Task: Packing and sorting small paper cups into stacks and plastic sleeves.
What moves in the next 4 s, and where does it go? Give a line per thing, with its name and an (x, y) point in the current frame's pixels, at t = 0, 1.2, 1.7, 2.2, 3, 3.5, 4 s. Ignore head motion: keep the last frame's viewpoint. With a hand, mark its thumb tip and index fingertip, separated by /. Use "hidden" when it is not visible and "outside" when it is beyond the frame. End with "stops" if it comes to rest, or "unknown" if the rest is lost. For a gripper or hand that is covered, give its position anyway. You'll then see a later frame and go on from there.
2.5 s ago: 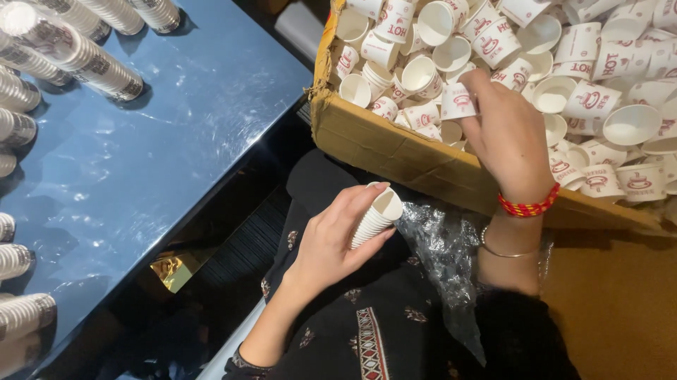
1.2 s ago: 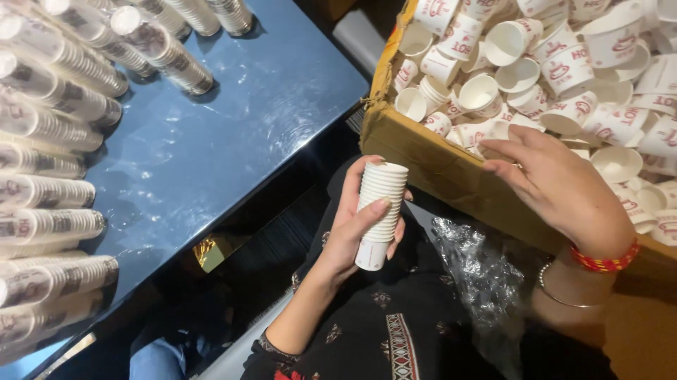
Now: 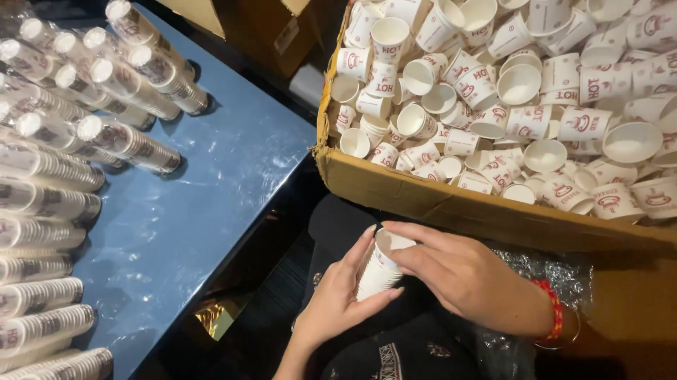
tall stack of white paper cups: (380, 269) (396, 254) (180, 200) (165, 173) (161, 182) (170, 179) (216, 202)
white paper cup with red print: (354, 144) (354, 144) (354, 144) (354, 144) (354, 144) (345, 143) (224, 145)
left hand: (394, 296)/(371, 225) (413, 279)/(382, 204) (159, 187)/(166, 172) (159, 174)/(187, 153) (157, 198)/(99, 223) (211, 179)/(175, 172) (250, 209)/(223, 193)
right hand: (407, 269)/(399, 247) (429, 249)/(416, 235) (394, 246)/(379, 220) (375, 261)/(358, 230) (409, 180)/(406, 154) (360, 141)/(343, 121) (259, 134)/(262, 137)

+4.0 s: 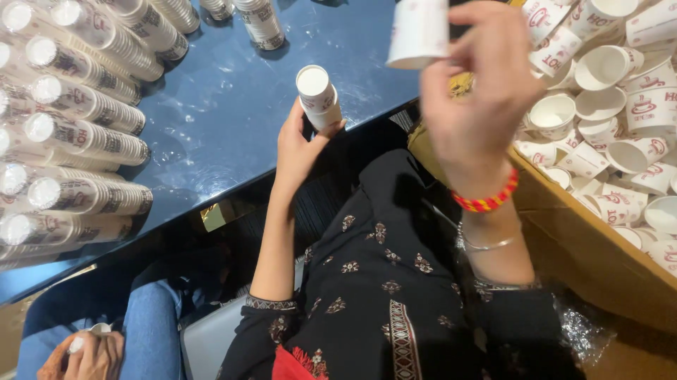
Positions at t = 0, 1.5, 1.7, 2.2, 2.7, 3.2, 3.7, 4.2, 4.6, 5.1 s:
tall stack of white paper cups: (319, 100) (275, 27) (292, 61) (313, 96) (319, 105) (346, 108) stops
clear printed plastic sleeve: hidden hidden hidden hidden hidden hidden hidden hidden (529, 290) (353, 185)
white paper cup with red print: hidden hidden hidden hidden (541, 27) (341, 208) (318, 94) hidden hidden hidden
left hand: (343, 125)/(324, 97) (302, 54)/(272, 43) (308, 94)/(288, 71) (328, 126)/(312, 103) (330, 137)/(312, 110) (377, 234)/(352, 192) (341, 82)/(328, 59) (396, 264)/(392, 259) (445, 267)/(454, 244) (325, 201)/(298, 179)
right hand: (441, 44)/(449, 46) (482, 234)/(469, 211) (480, 247)/(470, 221) (590, 73)/(596, 51) (546, 65)/(554, 48) (377, 201)/(368, 199) (498, 253)/(496, 242) (482, 261)/(485, 259) (526, 276)/(537, 279) (436, 202)/(448, 180)

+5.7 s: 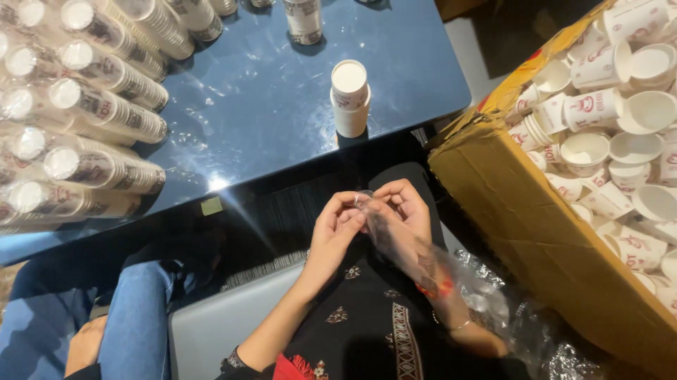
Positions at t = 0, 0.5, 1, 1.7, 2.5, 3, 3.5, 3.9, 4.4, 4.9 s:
tall stack of white paper cups: (350, 100) (350, 100) (350, 100) (381, 116) (410, 164) (398, 199) (392, 199) (412, 197) (406, 194) (406, 181)
clear printed plastic sleeve: (413, 251) (492, 220) (508, 181) (379, 116) (407, 176) (398, 200) (385, 196) (411, 196) (406, 195) (407, 181)
left hand: (362, 214)/(365, 198) (382, 209)/(376, 190) (380, 152)/(379, 148) (349, 121)/(346, 128) (386, 153)/(391, 150) (432, 225)/(403, 145) (413, 180)/(388, 138) (362, 163)/(349, 154) (391, 194)/(383, 176) (364, 182)/(366, 159)
right hand: (372, 204)/(374, 195) (393, 180)/(393, 177) (432, 112)/(440, 95) (396, 111)/(391, 101) (412, 184)/(415, 157) (410, 208)/(412, 192) (393, 235)/(428, 176) (412, 226)/(434, 187) (440, 218)/(425, 181) (418, 208)/(414, 194)

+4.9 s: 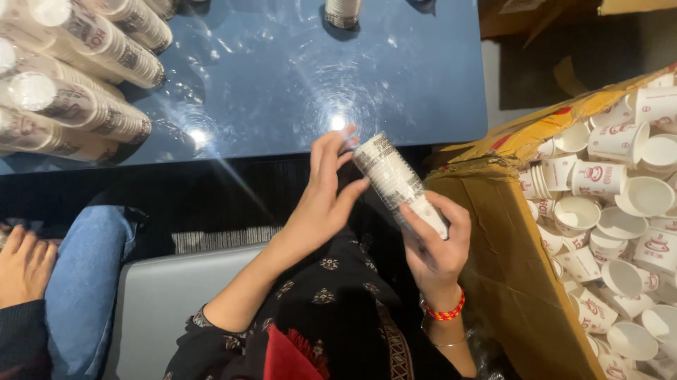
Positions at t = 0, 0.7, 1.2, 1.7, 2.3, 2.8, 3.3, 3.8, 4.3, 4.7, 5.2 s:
tall stack of white paper cups: (400, 188) outside outside stops
clear printed plastic sleeve: (400, 188) outside outside stops
short stack of white paper cups: hidden hidden hidden hidden hidden hidden (542, 315) (418, 254) (460, 249) (497, 245) (491, 244)
white paper cup with red print: hidden hidden hidden hidden hidden hidden hidden (589, 348) (578, 309) (581, 297) (500, 244)
left hand: (360, 177)/(369, 154) (300, 8)/outside (331, 67)/(296, 3) (446, 225)/(464, 204) (399, 245)/(409, 236) (405, 255)/(416, 249) (431, 277)/(449, 255) (422, 281)/(434, 249) (452, 258)/(484, 230) (475, 252)/(520, 222) (473, 260)/(509, 230)
right hand: (404, 220)/(407, 206) (387, 241)/(393, 222) (393, 239)/(397, 227) (476, 296)/(483, 292) outside (653, 359)/outside (503, 315)/(568, 334) (602, 369)/(619, 362) (570, 315)/(590, 310) (537, 289)/(597, 286) (564, 250)/(599, 227)

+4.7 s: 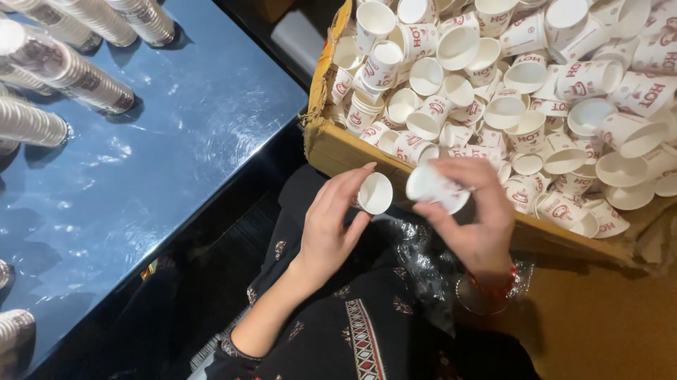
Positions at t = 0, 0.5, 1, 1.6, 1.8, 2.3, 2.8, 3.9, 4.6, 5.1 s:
short stack of white paper cups: (372, 193) (366, 197) (364, 194) (368, 197) (366, 194) (360, 197) (355, 196) (370, 207) (361, 209) (362, 202)
white paper cup with red print: (437, 188) (367, 195) hidden hidden hidden hidden hidden hidden hidden hidden
white paper cup with red print: hidden hidden (405, 137) (394, 129) (391, 125) (364, 186) hidden hidden hidden hidden
white paper cup with red print: hidden hidden hidden hidden hidden hidden hidden (444, 151) (369, 197) (363, 197)
left hand: (369, 208)/(365, 166) (370, 217)/(363, 179) (374, 211)/(361, 169) (374, 215)/(366, 171) (372, 213)/(361, 167) (368, 211)/(350, 167) (366, 215)/(345, 164) (373, 227)/(376, 191) (371, 224)/(357, 174) (371, 226)/(363, 186)
right hand: (416, 204)/(444, 168) (403, 162)/(412, 122) (408, 143)/(419, 123) (384, 124)/(404, 113) (392, 134)/(389, 93) (424, 161)/(396, 135) (393, 202)/(388, 185) (443, 155)/(439, 129) (381, 223)/(370, 208) (429, 145)/(420, 136)

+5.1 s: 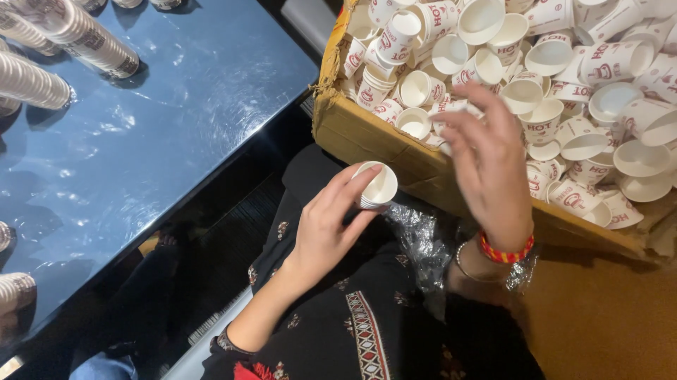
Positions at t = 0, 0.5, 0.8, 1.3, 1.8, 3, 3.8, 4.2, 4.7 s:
short stack of white paper cups: (373, 187) (374, 189) (380, 188) (384, 191) (381, 198) (400, 196) (389, 193) (383, 200) (393, 194)
white paper cup with red print: hidden (398, 171) (381, 184) hidden hidden hidden hidden hidden hidden
white paper cup with red print: hidden hidden hidden hidden hidden hidden (506, 109) (406, 186) (398, 187)
left hand: (381, 212)/(376, 170) (380, 212)/(367, 155) (384, 214)/(378, 168) (387, 216)/(382, 171) (379, 214)/(373, 162) (396, 219)/(396, 167) (393, 220)/(384, 173) (390, 223)/(378, 167) (391, 223)/(388, 176)
right hand: (446, 131)/(438, 121) (433, 192)/(416, 178) (427, 191)/(403, 165) (425, 127)/(423, 123) (394, 201)/(405, 194) (423, 203)/(418, 189) (497, 133)/(498, 99) (423, 199)/(417, 170) (458, 130)/(459, 106)

